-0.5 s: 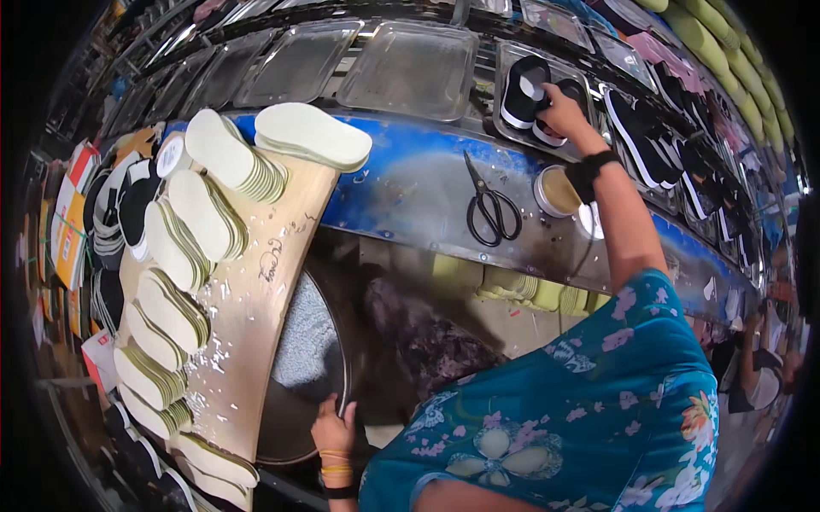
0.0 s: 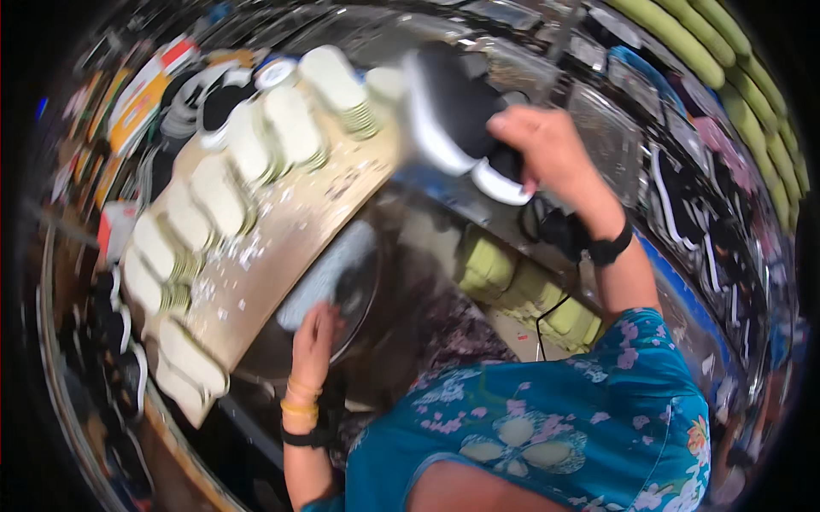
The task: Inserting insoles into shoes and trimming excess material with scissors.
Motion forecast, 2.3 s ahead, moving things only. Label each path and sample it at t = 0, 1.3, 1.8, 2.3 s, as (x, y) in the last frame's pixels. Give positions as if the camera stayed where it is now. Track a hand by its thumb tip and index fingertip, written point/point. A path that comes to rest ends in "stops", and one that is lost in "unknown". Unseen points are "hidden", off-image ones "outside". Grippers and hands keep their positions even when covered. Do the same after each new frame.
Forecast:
black slip-on shoe with white sole: (445, 108) (230, 345) (241, 342) (233, 312)
black slip-on shoe with white sole: (504, 156) (282, 310) (282, 298) (287, 304)
left hand: (324, 315)/(325, 302) (283, 343)/(285, 345) (267, 345)/(255, 349) (275, 308)/(260, 328)
right hand: (495, 135)/(492, 139) (314, 332)/(296, 299) (314, 352)/(285, 337) (380, 285)/(364, 269)

